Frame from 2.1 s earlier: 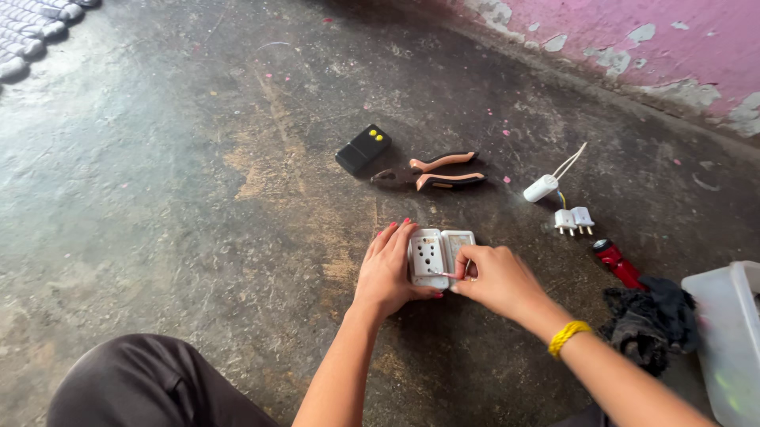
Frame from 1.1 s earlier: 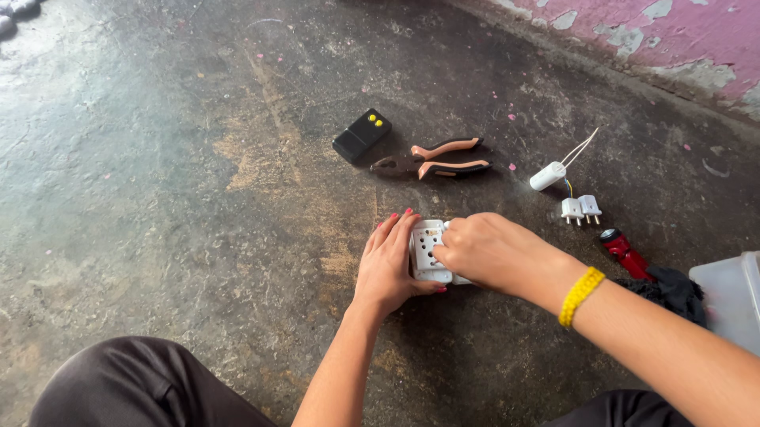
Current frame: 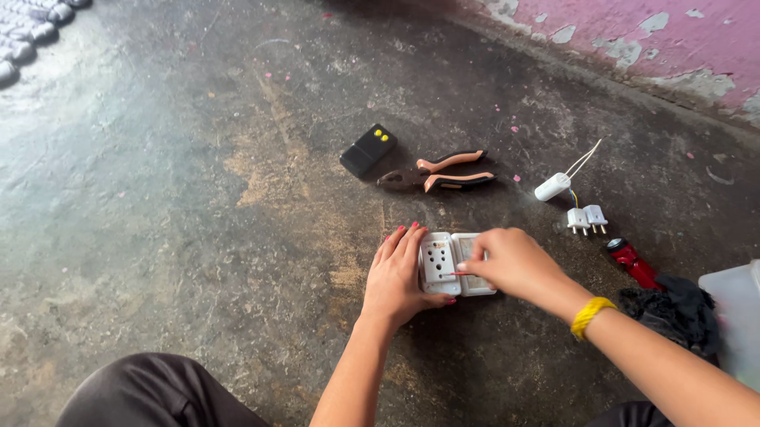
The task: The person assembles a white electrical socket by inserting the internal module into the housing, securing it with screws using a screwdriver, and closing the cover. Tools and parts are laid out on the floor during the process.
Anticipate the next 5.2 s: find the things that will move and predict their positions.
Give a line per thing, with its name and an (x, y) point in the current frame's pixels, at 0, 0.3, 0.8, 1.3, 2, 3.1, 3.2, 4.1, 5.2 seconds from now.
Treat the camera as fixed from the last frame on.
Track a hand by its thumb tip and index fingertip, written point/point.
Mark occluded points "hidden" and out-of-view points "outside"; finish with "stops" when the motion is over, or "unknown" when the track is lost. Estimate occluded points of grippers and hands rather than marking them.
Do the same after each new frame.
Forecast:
white electrical socket box: (451, 263) (462, 262) (487, 269) (508, 256) (505, 247) (535, 247) (535, 246) (525, 211) (516, 192)
red and amber screwdriver: (458, 273) (529, 259) (575, 264) stops
red flashlight: (633, 264) (633, 264) (633, 264) (633, 264) (633, 264) (633, 264) (633, 264) (623, 239) (537, 281)
left hand: (447, 302)/(422, 228) (458, 298)/(424, 226) (470, 216)/(456, 272) (495, 244)/(479, 257) (504, 253)/(474, 250) (531, 181)/(516, 210) (552, 199)/(520, 217) (513, 207)/(523, 200) (523, 283)/(524, 267)
right hand: (464, 268)/(483, 271) (534, 266)/(536, 260) (505, 285)/(497, 283) (524, 281)/(531, 235) (489, 291)/(527, 243) (555, 250)/(533, 238) (543, 251)/(530, 235) (605, 244)/(629, 226) (539, 256)/(528, 268)

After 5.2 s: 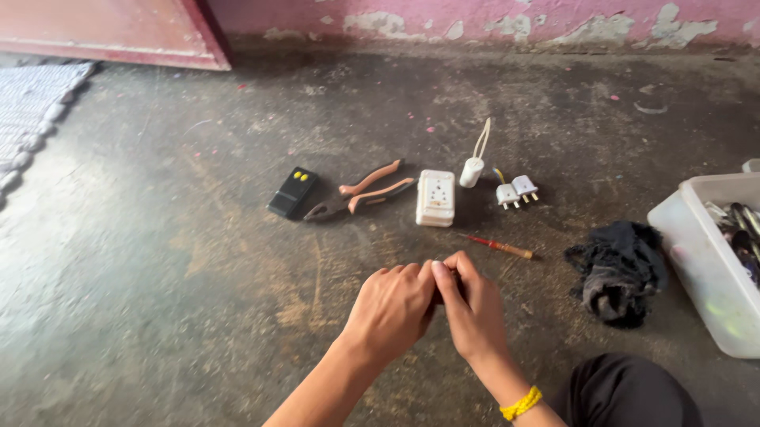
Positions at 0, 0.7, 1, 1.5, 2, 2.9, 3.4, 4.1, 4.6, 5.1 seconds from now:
red flashlight: (437, 292) (412, 306) (403, 328) (403, 352) (378, 306) (383, 302) (406, 294) (427, 291) (427, 298) (439, 305)
black flashlight lens cap: hidden hidden hidden hidden (396, 299) (417, 294) (436, 276) (454, 275) (447, 292) hidden
left hand: (431, 297)/(425, 282) (407, 316)/(396, 293) (406, 314)/(396, 306) (441, 364)/(432, 351) (401, 321)/(383, 288) (406, 319)/(391, 286) (421, 312)/(412, 262) (441, 309)/(425, 274) (444, 313)/(434, 281) (455, 320)/(452, 287)
right hand: (439, 265)/(442, 278) (429, 265)/(416, 281) (408, 271)/(413, 285) (416, 317)/(413, 318) (412, 292)/(402, 277) (420, 302)/(417, 281) (439, 289)/(438, 271) (461, 294)/(452, 264) (455, 303)/(440, 275) (451, 292)/(479, 291)

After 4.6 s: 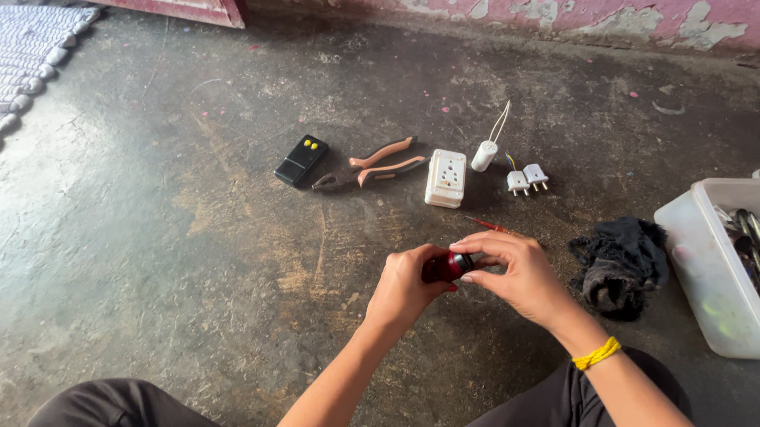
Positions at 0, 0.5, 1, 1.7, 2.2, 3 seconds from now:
red flashlight: (442, 268) (453, 276) (453, 258) (432, 268) (449, 281) (458, 265)
left hand: (454, 286)/(447, 253) (466, 293)/(466, 261) (439, 271)/(438, 251) (430, 285)/(434, 263) (456, 306)/(448, 291) (446, 286)/(442, 267)
right hand: (467, 276)/(455, 248) (465, 265)/(490, 268) (463, 235)/(464, 263) (449, 284)/(460, 255) (448, 275)/(468, 264) (469, 227)/(460, 254)

